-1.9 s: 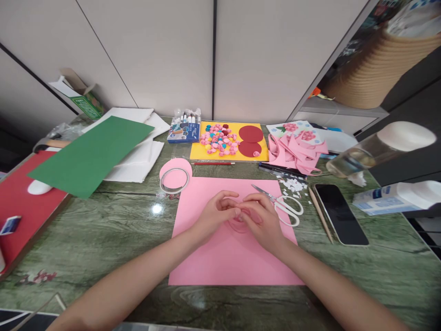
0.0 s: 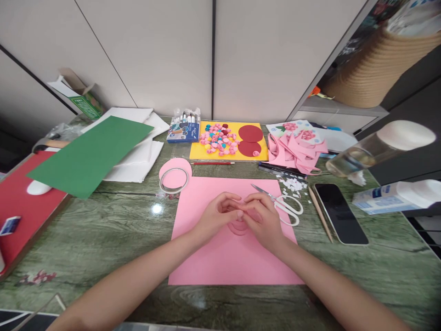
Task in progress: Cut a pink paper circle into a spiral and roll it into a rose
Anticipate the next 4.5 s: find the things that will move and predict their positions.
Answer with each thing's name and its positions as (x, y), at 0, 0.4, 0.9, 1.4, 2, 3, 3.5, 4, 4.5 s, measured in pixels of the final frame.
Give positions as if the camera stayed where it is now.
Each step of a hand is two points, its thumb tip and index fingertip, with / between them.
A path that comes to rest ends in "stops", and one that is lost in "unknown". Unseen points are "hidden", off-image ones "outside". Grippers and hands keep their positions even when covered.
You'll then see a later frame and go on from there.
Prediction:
right hand: (242, 210)/(240, 211) (241, 211)/(243, 216) (243, 210)/(233, 204) (241, 210)/(244, 214) (241, 212)/(241, 212) (241, 210)/(242, 214) (243, 210)/(238, 207) (243, 209)/(237, 206) (240, 211)/(241, 214)

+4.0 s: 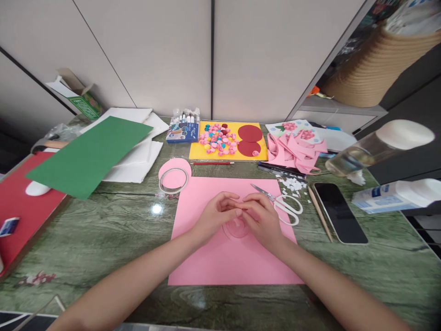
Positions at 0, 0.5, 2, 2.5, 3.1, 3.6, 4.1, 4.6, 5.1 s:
left hand: (241, 212)/(238, 200) (244, 214)/(240, 202) (242, 214)/(238, 200) (245, 217)/(241, 204) (243, 216)/(238, 201) (243, 215)/(239, 202) (247, 219)/(241, 204) (244, 215)/(237, 202) (247, 220)/(242, 207)
right hand: (243, 209)/(236, 206) (240, 211)/(241, 214) (242, 211)/(233, 208) (241, 212)/(240, 214) (241, 213)/(238, 211) (243, 212)/(235, 209) (240, 213)/(241, 217) (243, 213)/(231, 206) (242, 212)/(244, 217)

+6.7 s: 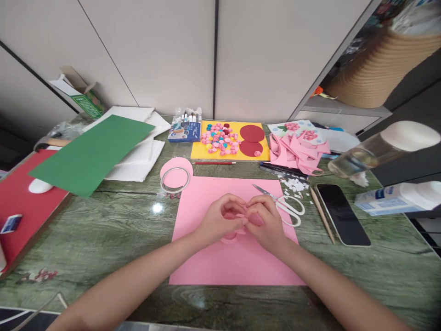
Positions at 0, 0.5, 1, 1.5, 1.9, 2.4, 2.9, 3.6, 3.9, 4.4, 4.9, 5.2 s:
pink paper spiral: (234, 232) (232, 229) (234, 232) (231, 228) (231, 227) (230, 221) (236, 210) (240, 193) (239, 196) (237, 195) stops
left hand: (248, 221)/(244, 206) (245, 214)/(239, 202) (248, 222)/(245, 210) (244, 214)/(238, 202) (245, 215)/(239, 202) (229, 205)/(233, 197) (234, 211)/(241, 211) (225, 196)/(228, 194) (252, 226)/(249, 210) (244, 213)/(239, 201) (243, 211)/(239, 202) (247, 215)/(243, 206)
right hand: (243, 214)/(247, 217) (245, 211)/(236, 205) (243, 213)/(247, 219) (246, 211)/(237, 206) (249, 206)/(243, 202) (248, 205)/(254, 208) (251, 205)/(262, 211) (251, 209)/(265, 215) (244, 212)/(252, 218) (243, 212)/(241, 211) (244, 209)/(240, 208) (242, 211)/(244, 214)

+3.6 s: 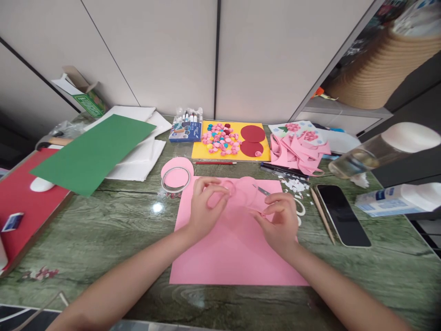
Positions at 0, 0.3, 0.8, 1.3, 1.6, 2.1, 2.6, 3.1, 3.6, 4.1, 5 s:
left hand: (226, 196)/(229, 194) (252, 225)/(250, 210) (245, 213)/(240, 201) (244, 211)/(240, 202) (248, 215)/(244, 206) (243, 212)/(238, 201) (246, 213)/(241, 202) (243, 211)/(238, 200) (243, 210)/(239, 200) (244, 211)/(238, 203) (246, 213)/(241, 205)
right hand: (252, 209)/(265, 215) (245, 212)/(253, 218) (243, 212)/(241, 210) (245, 209)/(240, 208) (243, 211)/(245, 214) (243, 212)/(236, 207) (244, 210)/(244, 211) (243, 211)/(242, 209) (245, 208)/(241, 206) (243, 210)/(243, 210) (242, 211)/(245, 213)

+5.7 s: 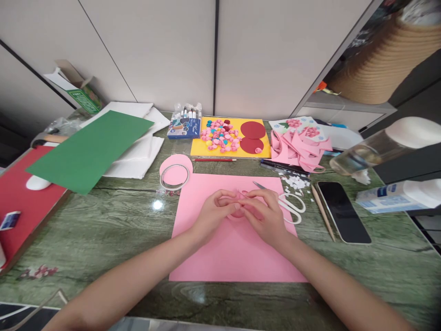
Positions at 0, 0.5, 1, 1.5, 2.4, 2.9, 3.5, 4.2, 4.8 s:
pink paper spiral: (238, 204) (242, 205) (239, 205) (242, 207) (238, 211) (243, 212) (238, 211) (244, 214) (241, 214)
left hand: (241, 205)/(236, 197) (245, 209)/(240, 200) (241, 207)/(236, 197) (244, 210)/(239, 200) (239, 210)/(238, 200) (245, 212)/(240, 204) (241, 209)/(238, 199) (246, 213)/(240, 204) (241, 207)/(236, 199)
right hand: (244, 207)/(239, 203) (244, 207)/(243, 207) (242, 208)/(240, 205) (243, 207)/(241, 207) (241, 209)/(232, 204) (241, 210)/(244, 212) (243, 208)/(234, 204) (241, 209)/(245, 211) (243, 206)/(237, 204)

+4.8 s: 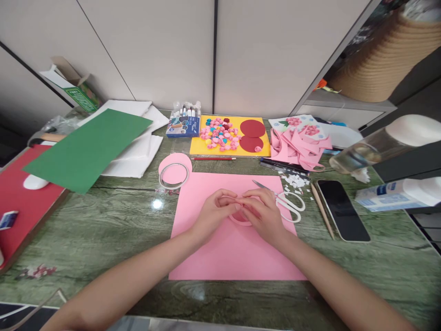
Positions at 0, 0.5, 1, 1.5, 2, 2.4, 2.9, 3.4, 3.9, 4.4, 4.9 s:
right hand: (243, 205)/(236, 202) (240, 207)/(244, 209) (243, 206)/(233, 201) (240, 208)/(242, 209) (242, 207)/(232, 201) (241, 207)/(239, 207) (240, 207)/(239, 206) (242, 206)/(233, 202) (239, 208)/(242, 210) (242, 206)/(232, 202) (239, 209)/(243, 210)

